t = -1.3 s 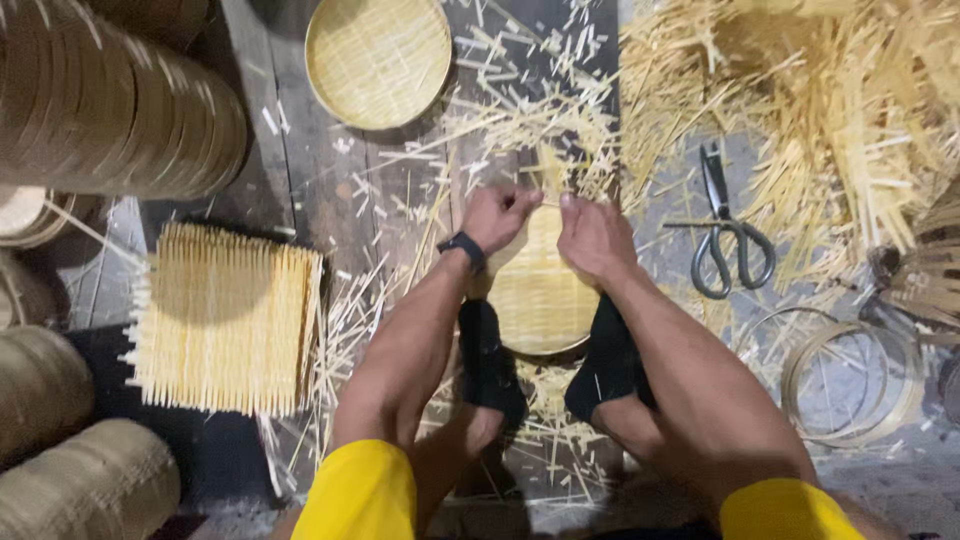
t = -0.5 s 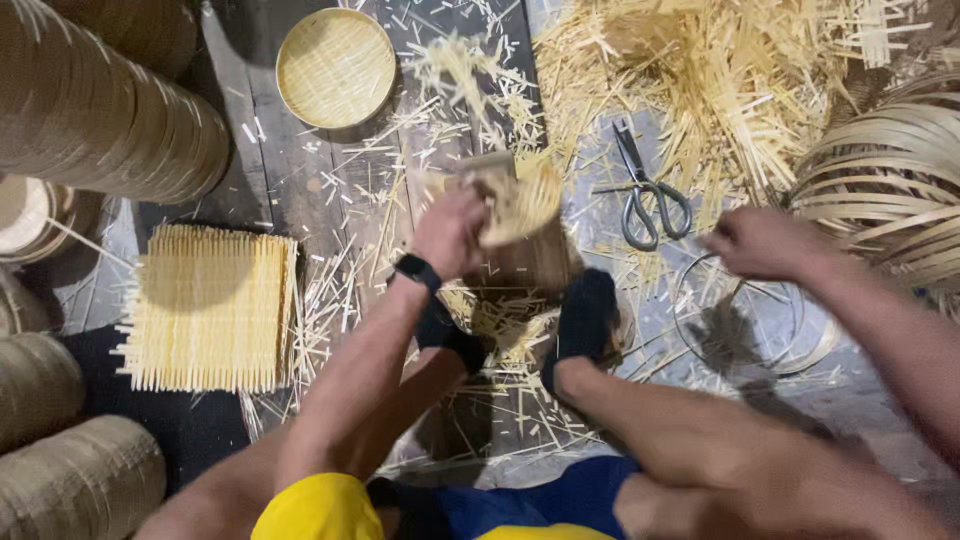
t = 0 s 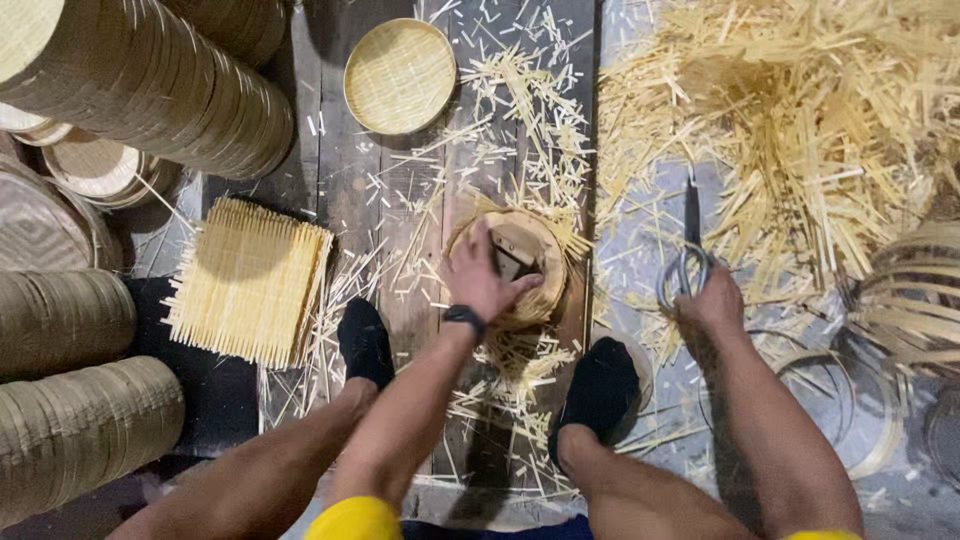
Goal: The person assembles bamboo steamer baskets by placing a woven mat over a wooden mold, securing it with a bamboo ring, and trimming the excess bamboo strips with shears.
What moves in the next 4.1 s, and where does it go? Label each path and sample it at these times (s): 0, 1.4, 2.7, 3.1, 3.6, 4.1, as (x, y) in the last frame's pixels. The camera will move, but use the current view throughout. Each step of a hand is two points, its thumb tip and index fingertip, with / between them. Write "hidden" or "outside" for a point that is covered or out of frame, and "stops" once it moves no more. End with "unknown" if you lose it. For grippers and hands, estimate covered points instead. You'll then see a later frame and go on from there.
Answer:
black metal shears: (690, 252) (610, 246) (604, 260) (596, 248) (597, 245) (606, 245)
round wooden mold with handle: (514, 262) (524, 280) (521, 277) (525, 278) (516, 274) (518, 271)
left hand: (523, 275)/(482, 220) (540, 307)/(550, 260) (552, 300)/(510, 229) (534, 313)/(535, 237) (525, 320)/(537, 243) (539, 304)/(541, 256)
right hand: (678, 298)/(709, 275) (620, 264)/(643, 252) (607, 277)/(641, 264) (621, 271)/(638, 252) (615, 271)/(632, 251) (626, 266)/(642, 264)

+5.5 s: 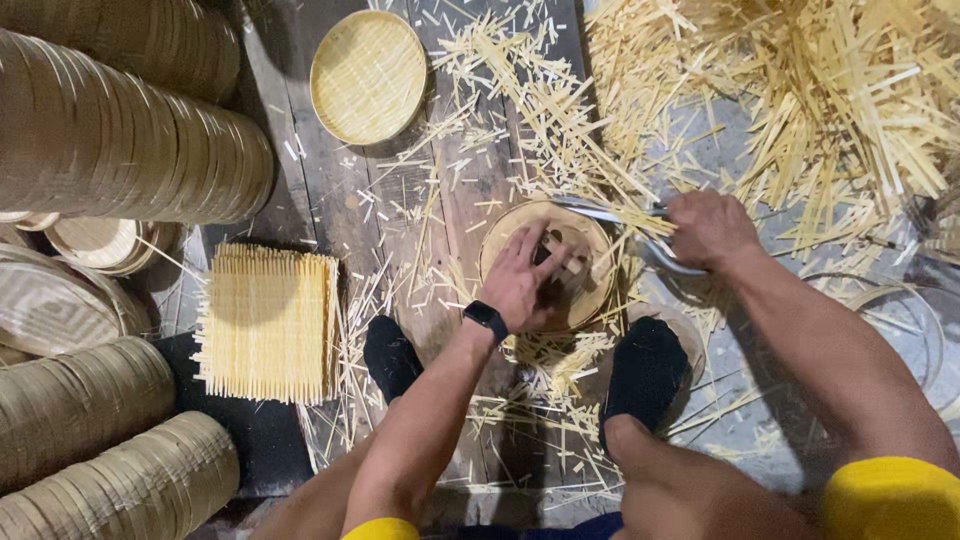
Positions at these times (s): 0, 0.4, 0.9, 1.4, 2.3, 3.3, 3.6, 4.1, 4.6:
black metal shears: (633, 220) (636, 227) (746, 179) stops
round wooden mold with handle: (549, 264) (552, 270) (563, 283) (563, 283) (563, 283) (556, 272) (555, 261) (584, 261) (580, 263)
round woven bamboo tray: (547, 267) (549, 272) (565, 277) (571, 280) (556, 285) (558, 275) (556, 264) (570, 242) (574, 235)
left hand: (547, 311)/(573, 240) (537, 311)/(582, 259) (561, 210)/(552, 205) (576, 216)/(567, 208) (541, 202)/(513, 195) (506, 295)/(506, 295) (544, 320)/(545, 320) (524, 299)/(512, 273) (527, 236)/(532, 233)
right hand: (680, 233)/(679, 222) (663, 241)/(677, 234) (675, 255)/(687, 240) (622, 253)/(633, 260) (618, 285)/(618, 286) (621, 285)/(622, 288) (613, 296)/(615, 303) (584, 277)/(623, 238) (573, 286)/(614, 242)

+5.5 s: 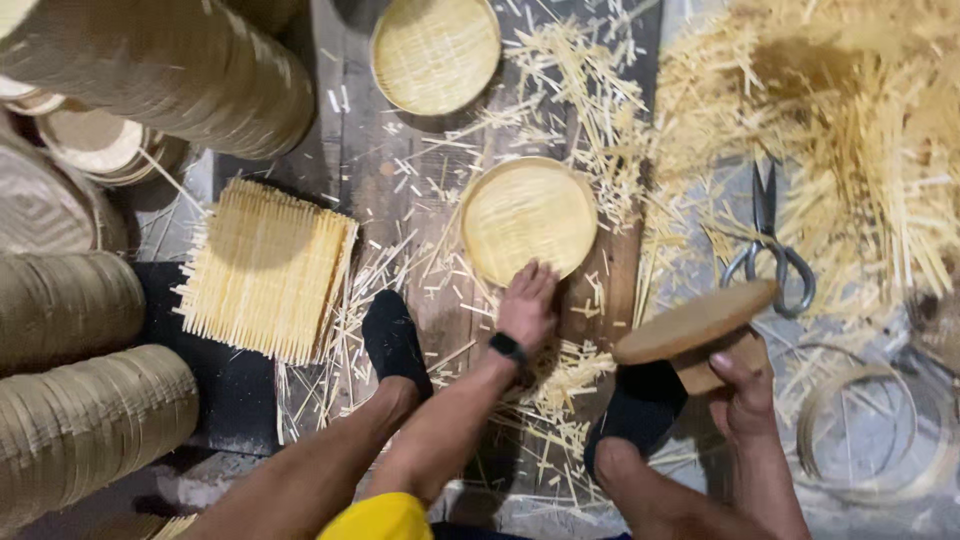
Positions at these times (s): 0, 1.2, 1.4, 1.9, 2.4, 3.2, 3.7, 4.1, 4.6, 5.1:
round wooden mold with handle: (699, 333) (707, 331) (700, 333) (586, 270) (554, 265) (554, 265) (554, 265) hidden hidden hidden
round woven bamboo tray: (528, 222) (437, 42) (439, 44) stops
square woven bamboo mat: (266, 270) (266, 270) (266, 270) (266, 270) (247, 269) (286, 251) (427, 210) (559, 280) (567, 264) (559, 256)
left hand: (545, 292)/(556, 266) (452, 126)/(461, 98) (452, 126)/(465, 101) (525, 243)/(530, 239) (315, 285)/(282, 264) (326, 284)/(327, 277) (431, 304)/(433, 301) (500, 290)/(472, 270) (498, 277)/(477, 258) (433, 248)/(403, 228)
right hand: (717, 359)/(720, 313) (727, 362)/(745, 322) (722, 365)/(735, 320) (661, 277)/(625, 263) (644, 316)/(624, 318) (641, 317)/(627, 318) (666, 312)/(643, 310) (621, 296)/(628, 288) (661, 303)/(682, 296) (941, 471)/outside

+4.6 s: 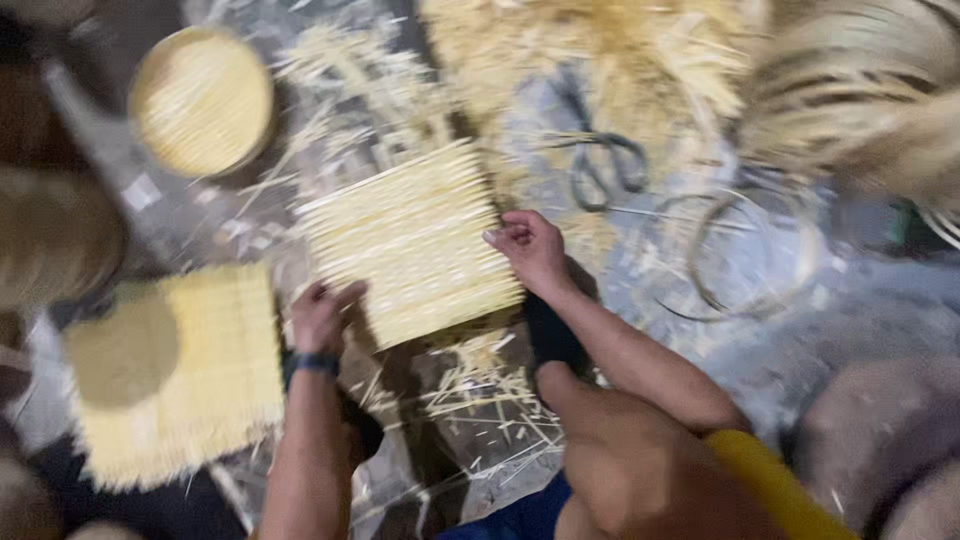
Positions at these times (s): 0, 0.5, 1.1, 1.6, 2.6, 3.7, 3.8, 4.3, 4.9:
thin bamboo ring: (717, 255) (717, 255) (717, 247) (393, 215) (363, 305) (389, 242) (387, 221) (403, 221) (409, 224)
left hand: (361, 287)/(338, 282) (282, 294)/(244, 292) (474, 248)/(473, 223) (384, 239)/(391, 246) (187, 254)/(229, 268) (269, 232)/(286, 237) (295, 232)/(299, 235) (338, 249)/(325, 243) (347, 251)/(341, 251)
right hand: (505, 235)/(520, 221) (746, 247)/(787, 235) (753, 178)/(748, 184) (425, 290)/(423, 236) (391, 181)/(385, 205) (445, 197)/(444, 190) (450, 200)/(454, 185) (454, 197)/(455, 185) (461, 199)/(469, 191)

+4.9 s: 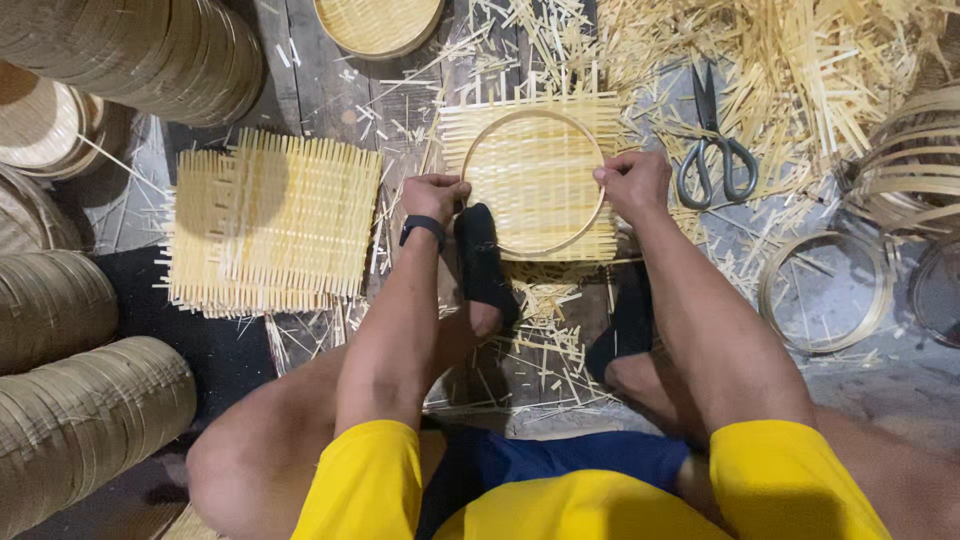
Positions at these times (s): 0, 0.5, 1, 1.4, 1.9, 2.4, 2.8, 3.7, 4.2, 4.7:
black metal shears: (711, 139) (711, 139) (711, 139) (711, 139) (711, 139) (711, 139) (711, 139) (661, 206) (633, 163) (612, 156)
round wooden mold with handle: hidden hidden hidden hidden hidden hidden (521, 201) (535, 187) (542, 192) (550, 201)
square woven bamboo mat: (531, 177) (531, 177) (538, 166) (549, 164) (536, 185) (525, 179) (521, 212) (535, 184) (542, 187) (546, 202)
thin bamboo ring: (533, 181) (529, 184) (536, 172) (546, 173) (532, 188) (523, 181) (519, 212) (532, 187) (539, 190) (543, 204)
left hand: (466, 186)/(459, 184) (460, 185)/(454, 184) (524, 104)/(520, 102) (525, 111)/(522, 105) (533, 107)/(523, 117) (531, 123)/(515, 105) (503, 257)/(517, 237) (552, 212)/(514, 138) (564, 210)/(528, 146) (555, 238)/(559, 157)
right hand: (599, 173)/(608, 169) (587, 170)/(595, 151) (493, 253)/(496, 194) (492, 249)/(496, 191) (558, 102)/(569, 139) (632, 119)/(626, 133) (711, 213)/(734, 215) (653, 233)/(674, 224) (636, 194)/(651, 172) (627, 187)/(650, 178)

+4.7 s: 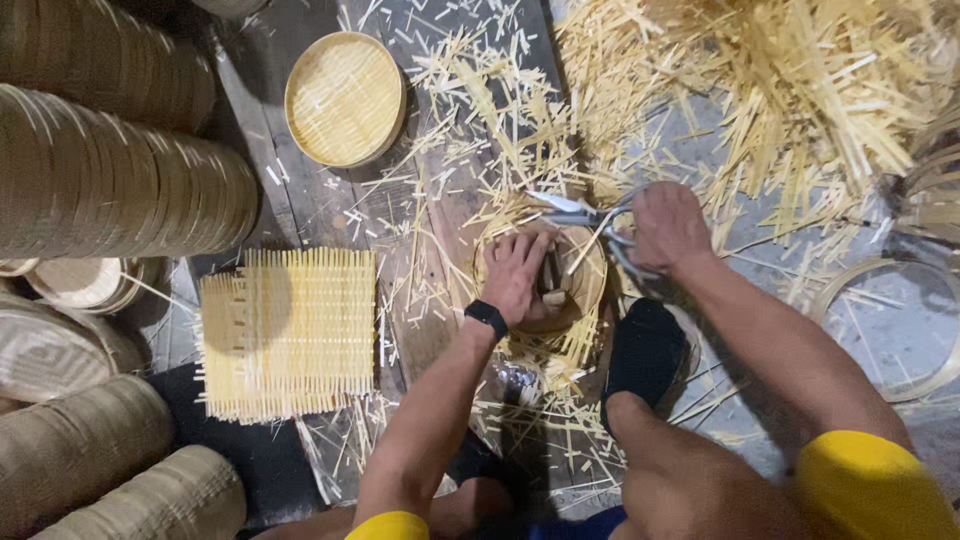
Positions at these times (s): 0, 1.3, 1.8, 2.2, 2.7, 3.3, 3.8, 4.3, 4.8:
black metal shears: (600, 220) (611, 230) (593, 221) (595, 217) (599, 224) (586, 223) (581, 225) (581, 231) (708, 186)
round wooden mold with handle: (547, 270) (537, 274) (536, 268) (541, 272) (521, 275) (529, 274) (523, 287) (519, 289) (526, 272)
square woven bamboo mat: (542, 274) (533, 274) (534, 270) (537, 274) (518, 274) (527, 276) (521, 287) (520, 289) (525, 270)
thin bamboo ring: (542, 274) (533, 274) (534, 270) (537, 274) (518, 274) (527, 276) (521, 287) (520, 289) (525, 270)
left hand: (561, 303)/(548, 228) (514, 293)/(543, 233) (560, 287)/(492, 236) (554, 308)/(522, 232) (537, 309)/(506, 234) (517, 309)/(543, 243) (504, 300)/(551, 266) (544, 327)/(563, 273) (533, 263)/(490, 240)
right hand: (631, 237)/(655, 223) (626, 249)/(653, 221) (621, 235)/(644, 221) (628, 234)/(645, 223) (637, 239)/(648, 227) (614, 239)/(635, 218) (622, 235)/(626, 211) (616, 244)/(625, 215) (686, 223)/(707, 207)

